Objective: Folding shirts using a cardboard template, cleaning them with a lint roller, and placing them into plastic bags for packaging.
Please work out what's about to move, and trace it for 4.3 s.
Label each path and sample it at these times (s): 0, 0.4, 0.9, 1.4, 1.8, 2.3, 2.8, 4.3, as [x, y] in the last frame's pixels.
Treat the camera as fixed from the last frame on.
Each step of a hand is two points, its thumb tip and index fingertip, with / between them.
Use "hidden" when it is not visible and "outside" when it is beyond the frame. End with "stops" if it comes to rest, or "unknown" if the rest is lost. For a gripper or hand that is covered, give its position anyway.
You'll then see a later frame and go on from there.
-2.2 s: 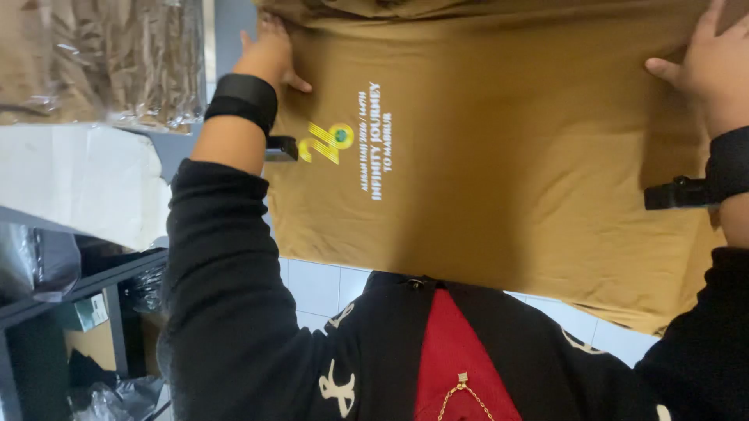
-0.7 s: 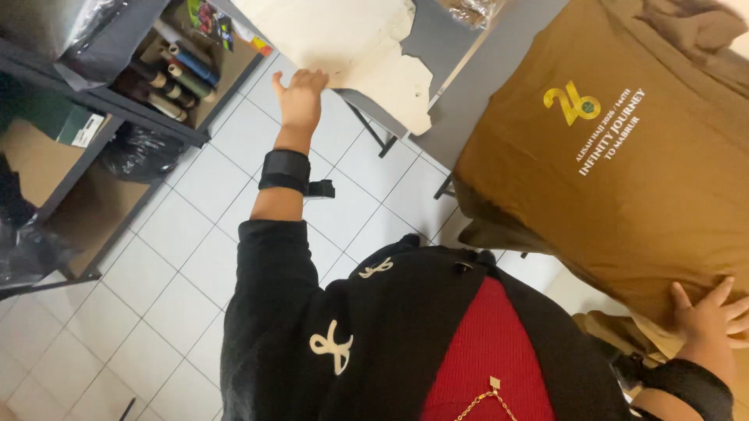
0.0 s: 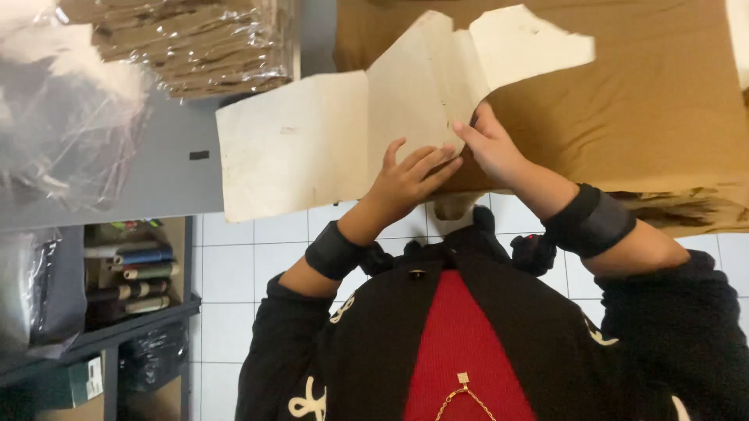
brown long-sleeved printed shirt: [562, 105] [562, 105] [562, 105] [562, 105] [562, 105] [562, 105] [562, 105] [494, 150]
white cardboard folding template: [392, 123] [549, 99] [517, 90] [497, 93] stops
left hand: [431, 176]/[453, 158] [378, 201]/[383, 182] [359, 175]/[321, 154] [344, 168]/[307, 146] [352, 155]/[315, 132] [351, 153]/[336, 134] [363, 156]/[348, 131] [371, 208]/[359, 188]
right hand: [466, 131]/[460, 103] [668, 112]/[695, 77] [608, 129]/[637, 102] [581, 137]/[608, 106] [581, 136]/[593, 109] [582, 147]/[589, 127] [592, 133]/[597, 118] [701, 225]/[731, 208]

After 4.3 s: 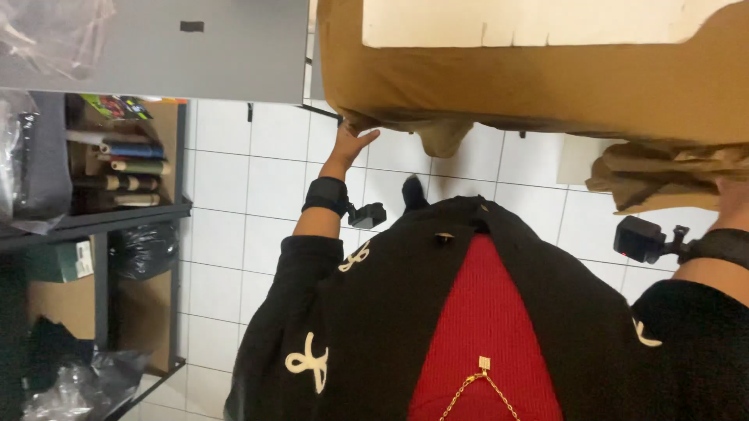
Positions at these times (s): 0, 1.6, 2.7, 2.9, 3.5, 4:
brown long-sleeved printed shirt: [538, 76] outside outside outside outside outside
left hand: [379, 134]/[369, 112] outside [327, 15]/outside [339, 26]/outside [334, 17]/outside [327, 19]/outside
right hand: [720, 197]/outside outside [403, 2]/outside outside outside unknown

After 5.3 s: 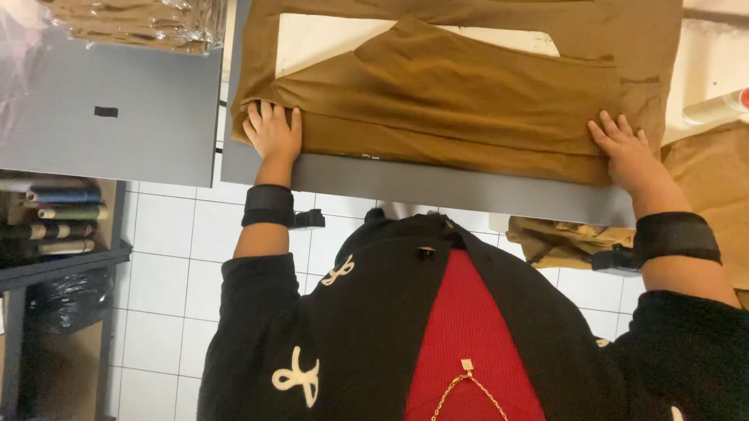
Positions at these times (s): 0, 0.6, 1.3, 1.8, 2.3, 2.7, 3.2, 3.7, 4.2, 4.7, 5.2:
brown long-sleeved printed shirt: [451, 94] [462, 85] [487, 69] [477, 54] [482, 46] [463, 82] [485, 67] [492, 46] [482, 64] [470, 70] [469, 71]
left hand: [297, 111]/[279, 108] [298, 130]/[275, 109] outside outside outside [266, 204]/[273, 178] [352, 234]/[340, 220] [337, 103]/[326, 118] [327, 141]/[330, 146] [360, 148]/[367, 155] [356, 142]/[358, 149]
right hand: [612, 148]/[589, 122] [627, 170]/[631, 134] outside outside [675, 87]/[672, 80] [632, 135]/[633, 126] [427, 140]/[434, 150] [394, 127]/[399, 131] [413, 149]/[407, 152] [358, 180]/[381, 173] [366, 173]/[377, 159]

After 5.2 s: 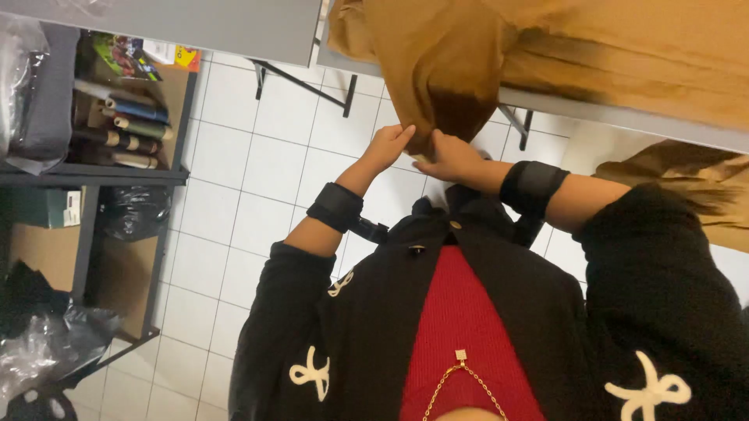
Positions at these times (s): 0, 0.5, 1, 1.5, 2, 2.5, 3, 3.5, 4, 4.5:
brown long-sleeved printed shirt: [550, 53] [544, 48] [548, 43] [549, 68] [538, 72] [540, 87] [540, 75] [514, 66] stops
white cardboard folding template: hidden hidden hidden hidden hidden hidden hidden hidden [338, 45] [298, 52]
left hand: [413, 126]/[413, 134] [414, 135]/[407, 94] [389, 102]/[400, 103] [379, 100]/[384, 90] [350, 79]/[348, 78] [345, 24]/[337, 20] [345, 96]/[337, 61] [339, 79]/[311, 47] [333, 38]/[326, 47] [302, 45]/[299, 46]
right hand: [420, 161]/[432, 146] [438, 150]/[433, 143] [508, 141]/[498, 131] [580, 184]/[578, 169] [670, 214]/[677, 184] [714, 86]/[742, 66] [694, 126]/[696, 95] [649, 110]/[678, 78] [669, 106]/[698, 76] [653, 114]/[681, 96]

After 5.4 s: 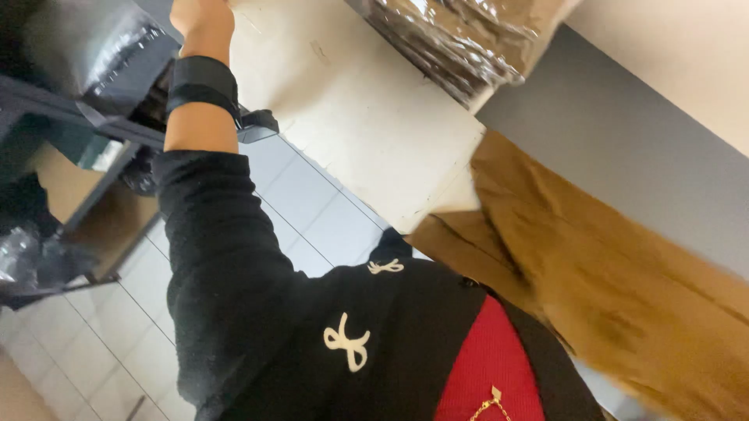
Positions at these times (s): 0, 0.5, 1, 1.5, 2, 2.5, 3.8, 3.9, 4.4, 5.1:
brown long-sleeved printed shirt: [609, 287] [609, 287] [609, 287] [592, 277] [575, 270] [594, 274] [560, 246] [556, 244] [562, 240] [549, 225]
white cardboard folding template: [357, 111] [308, 83] [368, 199] stops
left hand: [219, 2]/[214, 5] [311, 84]/[304, 52] [331, 144]/[323, 104] [464, 236]/[444, 201] [473, 220]/[467, 186] [567, 310]/[589, 276] [526, 303]/[550, 267] [525, 310]/[551, 263] [533, 293]/[559, 289] [535, 298]/[561, 292]

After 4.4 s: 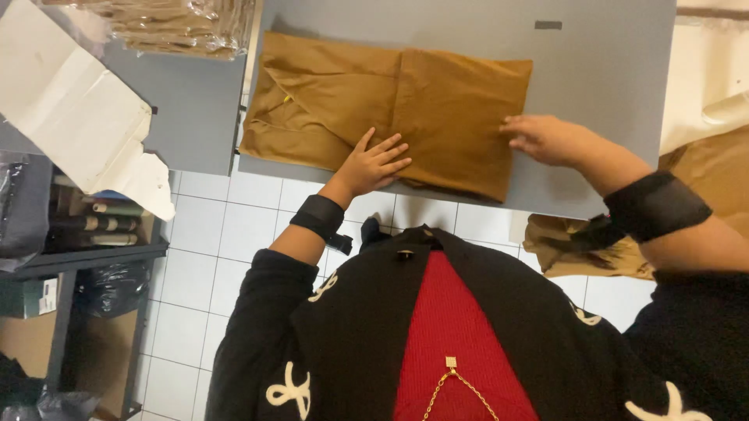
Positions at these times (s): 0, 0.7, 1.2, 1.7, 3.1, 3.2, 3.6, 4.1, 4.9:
brown long-sleeved printed shirt: [392, 115] [390, 112] [423, 119] [502, 112] [458, 132] [461, 113] [442, 104] [408, 118] [428, 148]
left hand: [394, 175]/[408, 160] [397, 178]/[412, 161] [393, 187]/[410, 158] [346, 172]/[350, 151] [312, 150]/[316, 140] [305, 152]/[302, 136] [338, 157]/[335, 132] [326, 178]/[317, 172] [361, 73]/[360, 71]
right hand: [511, 146]/[501, 129] [528, 79]/[541, 77] [535, 124]/[549, 116] [588, 49]/[621, 15] [494, 118]/[492, 117] [526, 63]/[517, 53] [492, 124]/[528, 115] [449, 191]/[463, 189] [484, 97]/[496, 90]

